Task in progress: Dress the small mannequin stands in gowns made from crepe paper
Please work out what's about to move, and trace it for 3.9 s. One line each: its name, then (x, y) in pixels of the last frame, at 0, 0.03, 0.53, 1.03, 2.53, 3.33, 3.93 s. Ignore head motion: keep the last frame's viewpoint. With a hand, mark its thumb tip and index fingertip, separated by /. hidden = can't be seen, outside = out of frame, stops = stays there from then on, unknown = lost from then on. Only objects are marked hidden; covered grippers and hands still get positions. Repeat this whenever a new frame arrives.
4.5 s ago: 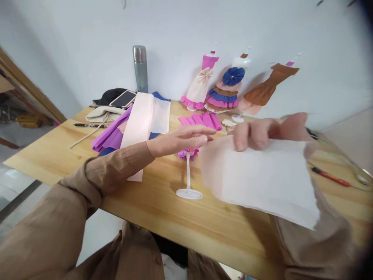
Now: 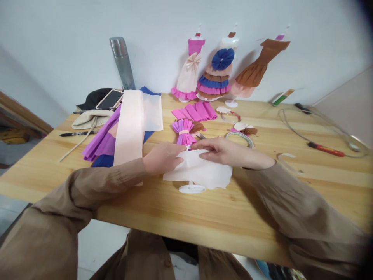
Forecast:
small pale pink crepe paper piece: (198, 169) (198, 169) (195, 171) (193, 166) (191, 162) (191, 163) (193, 166)
left hand: (180, 157)/(184, 151) (179, 157)/(183, 151) (177, 157)/(180, 148) (175, 151)/(181, 143) (172, 143)/(171, 148) (172, 144)/(170, 145) (185, 159)/(181, 161)
right hand: (200, 155)/(190, 149) (200, 155)/(190, 148) (197, 155)/(185, 139) (197, 152)/(186, 141) (198, 149)/(194, 148) (196, 147)/(190, 141) (195, 148)/(187, 142)

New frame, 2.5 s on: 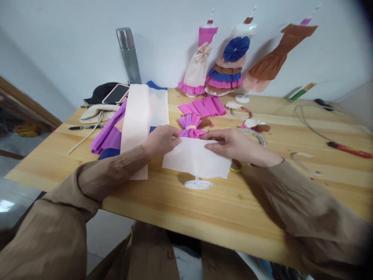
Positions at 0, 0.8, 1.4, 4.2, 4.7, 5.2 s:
small pale pink crepe paper piece: (197, 158) (197, 159) (199, 163) (199, 151) (202, 149) (205, 145)
left hand: (178, 139)/(177, 144) (178, 140)/(176, 141) (191, 155)/(187, 157) (190, 145)/(188, 146) (195, 147)/(194, 143) (200, 146)/(197, 136)
right hand: (205, 145)/(201, 144) (203, 144)/(197, 137) (202, 144)/(193, 138) (182, 178)/(182, 181) stops

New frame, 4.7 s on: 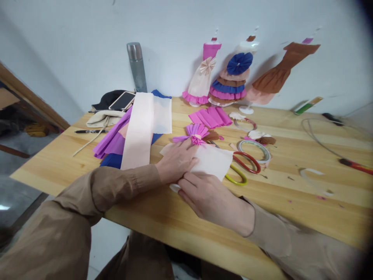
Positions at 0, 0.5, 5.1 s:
small pale pink crepe paper piece: (204, 159) (207, 155) (199, 152)
left hand: (197, 157)/(196, 153) (203, 156)/(200, 146) unknown
right hand: (182, 188)/(182, 193) (182, 187)/(184, 194) (196, 168)/(182, 156)

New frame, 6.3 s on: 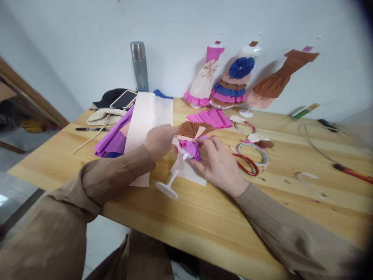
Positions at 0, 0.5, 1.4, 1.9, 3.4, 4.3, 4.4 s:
small pale pink crepe paper piece: (189, 169) (190, 168) (189, 168) (191, 168) (187, 167) (192, 177) (194, 180)
white mannequin stand with magenta gown and brown fan: (188, 151) (188, 150) (188, 149) (190, 150) (190, 149) (195, 155) (196, 158)
left hand: (170, 141)/(176, 138) (172, 135)/(179, 144) (178, 142)/(188, 147) (185, 143)/(190, 150) (185, 145)/(190, 147) (191, 161)/(192, 153) (193, 166)/(192, 157)
right hand: (191, 158)/(196, 142) (198, 144)/(197, 144) (200, 153)/(195, 147) (205, 154)/(199, 154) (200, 154)/(202, 155) (205, 163)/(209, 167) (206, 164)/(208, 167)

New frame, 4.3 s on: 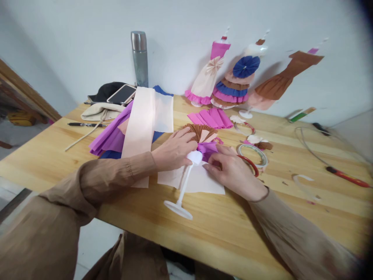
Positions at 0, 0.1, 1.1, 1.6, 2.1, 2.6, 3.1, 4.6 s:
small pale pink crepe paper piece: (192, 178) (194, 181) (195, 180) (195, 179) (197, 179) (198, 182) stops
left hand: (192, 161)/(194, 153) (194, 166)/(193, 157) (178, 157)/(179, 159) (185, 153)/(179, 158) (187, 153)/(187, 155) (181, 161)/(185, 165) (182, 159)/(180, 161) (180, 161)/(184, 164)

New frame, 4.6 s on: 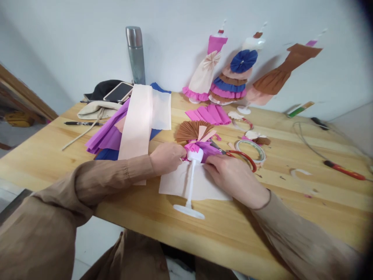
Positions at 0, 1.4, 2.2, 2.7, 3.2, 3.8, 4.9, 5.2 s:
white mannequin stand with magenta gown and brown fan: (195, 153) (195, 153) (194, 150) (193, 149) (194, 146) (194, 144) (192, 151) (193, 154)
left hand: (177, 158)/(181, 161) (181, 160)/(182, 163) (183, 156)/(181, 157) (181, 151)/(180, 153) (187, 151)/(183, 154) (184, 149)/(181, 151) (177, 150)/(178, 151) (180, 152)/(180, 155)
right hand: (208, 164)/(209, 169) (209, 160)/(208, 162) (204, 159)/(194, 149) (203, 158)/(193, 146) (202, 155)/(196, 142) (204, 154)/(196, 138) (202, 156)/(194, 145) (205, 152)/(196, 147)

